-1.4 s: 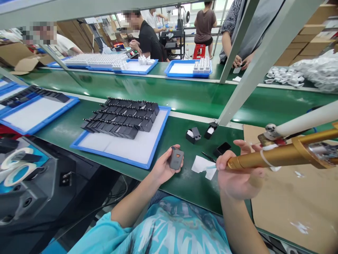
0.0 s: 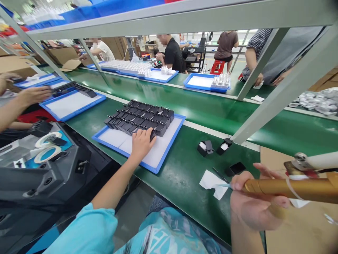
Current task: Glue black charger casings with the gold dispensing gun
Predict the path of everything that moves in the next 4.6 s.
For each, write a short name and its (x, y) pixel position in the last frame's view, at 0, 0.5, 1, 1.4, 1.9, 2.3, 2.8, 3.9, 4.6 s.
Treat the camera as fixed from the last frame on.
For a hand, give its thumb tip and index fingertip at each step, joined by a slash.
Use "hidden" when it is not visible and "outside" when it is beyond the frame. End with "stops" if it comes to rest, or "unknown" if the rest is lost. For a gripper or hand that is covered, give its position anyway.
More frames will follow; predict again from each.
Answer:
gold dispensing gun: (301, 188) (314, 187) (312, 188) (310, 187) (298, 186) (298, 186) (290, 181) (301, 180) (304, 184)
black charger casing: (205, 148) (205, 148) (195, 164) (194, 173) (195, 179) (195, 180) (200, 181) (189, 171) (193, 172)
left hand: (156, 138)/(153, 130) (193, 150)/(199, 133) (195, 172)/(200, 155) (194, 170)/(197, 168) (199, 187)/(199, 174) (198, 188)/(197, 175) (204, 188)/(205, 176) (194, 179)/(194, 163) (192, 174)/(202, 164)
right hand: (285, 197)/(270, 171) (280, 195)/(268, 172) (281, 195)/(269, 174) (281, 193)/(275, 172) (269, 193)/(255, 161) (272, 194)/(256, 165) (267, 192)/(253, 159) (283, 191)/(268, 165) (286, 192)/(274, 169)

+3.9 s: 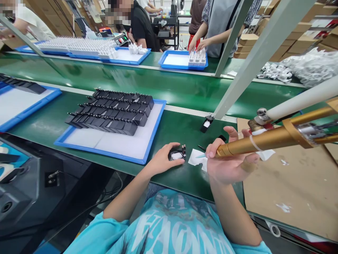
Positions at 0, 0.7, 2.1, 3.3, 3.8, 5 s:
black charger casing: (177, 154) (180, 154) (179, 153) (147, 134) (136, 129) (136, 129)
black charger casing: (207, 123) (207, 123) (207, 123) (207, 123) (207, 123) (178, 155)
left hand: (182, 160)/(181, 145) (180, 156)/(188, 145) (175, 143)/(182, 142) (152, 136)/(146, 125) (168, 128)/(163, 113) (178, 148)/(180, 142)

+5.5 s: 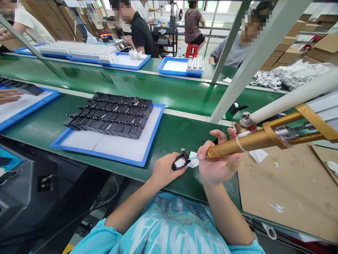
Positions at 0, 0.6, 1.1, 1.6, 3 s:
black charger casing: (180, 162) (181, 161) (185, 160) (176, 156) (182, 156)
left hand: (186, 167)/(185, 157) (187, 166)/(184, 158) (191, 164)/(190, 155) (181, 163)/(180, 149) (183, 161)/(183, 156)
right hand: (238, 152)/(228, 131) (239, 152)/(230, 131) (234, 154)/(214, 141) (249, 155)/(233, 132) (249, 155)/(237, 138)

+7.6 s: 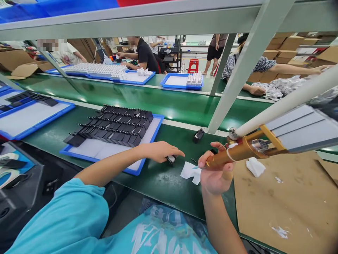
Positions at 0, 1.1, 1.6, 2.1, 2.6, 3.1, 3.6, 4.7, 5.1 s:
gold dispensing gun: (240, 152) (241, 153) (229, 151) (229, 150) (221, 148) (232, 148) (238, 153) (240, 153) (241, 152)
black charger casing: (171, 158) (169, 164) (172, 168) (173, 168) (177, 168) (171, 164) (174, 160) (172, 167) (167, 163)
left hand: (165, 156)/(186, 156) (174, 169)/(176, 155) (178, 174)/(175, 165) (178, 174)/(175, 166) (184, 174)/(181, 164) (175, 171)/(174, 162) (177, 164)/(181, 158) (175, 171)/(179, 164) (165, 153)/(171, 152)
right hand: (229, 161)/(225, 148) (228, 163)/(225, 146) (216, 161)/(208, 140) (217, 161)/(210, 140) (208, 159)/(198, 145) (224, 161)/(216, 141) (231, 162)/(223, 147) stops

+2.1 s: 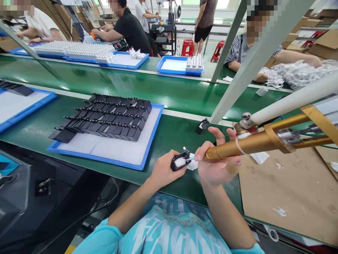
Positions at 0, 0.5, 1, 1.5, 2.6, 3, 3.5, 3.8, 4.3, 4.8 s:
gold dispensing gun: (255, 143) (248, 141) (255, 140) (260, 145) (262, 144) (263, 144) (260, 147) (260, 146) (260, 145) (260, 142)
black charger casing: (180, 162) (184, 161) (176, 157) (179, 152) (177, 159) (174, 156) (149, 152) (83, 139) (69, 132) (69, 138)
left hand: (185, 166)/(180, 159) (191, 166)/(188, 157) (180, 163)/(178, 154) (182, 156)/(186, 150) (180, 163)/(184, 156) (170, 146)/(175, 144) (150, 153)/(148, 136) (93, 141)/(82, 129) (80, 126)/(60, 114) (207, 133)/(207, 114)
right hand: (240, 155)/(228, 132) (232, 154)/(216, 138) (246, 154)/(234, 133) (252, 155)/(241, 139) (252, 156)/(241, 139) (254, 156)/(243, 138) (258, 159)/(245, 137) unknown

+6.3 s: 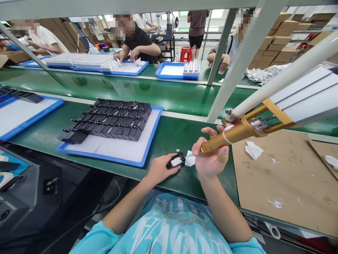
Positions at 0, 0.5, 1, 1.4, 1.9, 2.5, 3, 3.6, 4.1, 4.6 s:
gold dispensing gun: (235, 133) (238, 135) (235, 134) (234, 134) (242, 133) (246, 136) (247, 137) (252, 134) (275, 121) (275, 121)
black charger casing: (176, 161) (178, 161) (181, 159) (184, 158) (176, 156) (178, 158) (179, 158) (177, 157) (175, 156) (178, 163)
left hand: (179, 166)/(179, 155) (181, 167)/(182, 155) (184, 165)/(183, 153) (189, 164)/(188, 152) (179, 159)/(179, 146) (183, 158)/(185, 154) (184, 157)/(188, 157) (179, 148)/(181, 146) (173, 146)/(181, 146) (177, 166)/(178, 145)
right hand: (226, 145)/(217, 129) (226, 146)/(214, 136) (223, 145)/(215, 127) (220, 147)/(208, 135) (232, 144)/(224, 131) (237, 146)/(230, 133) (238, 147)/(231, 134) (240, 144)/(244, 135) (250, 144)/(273, 143) (178, 166)/(173, 153)

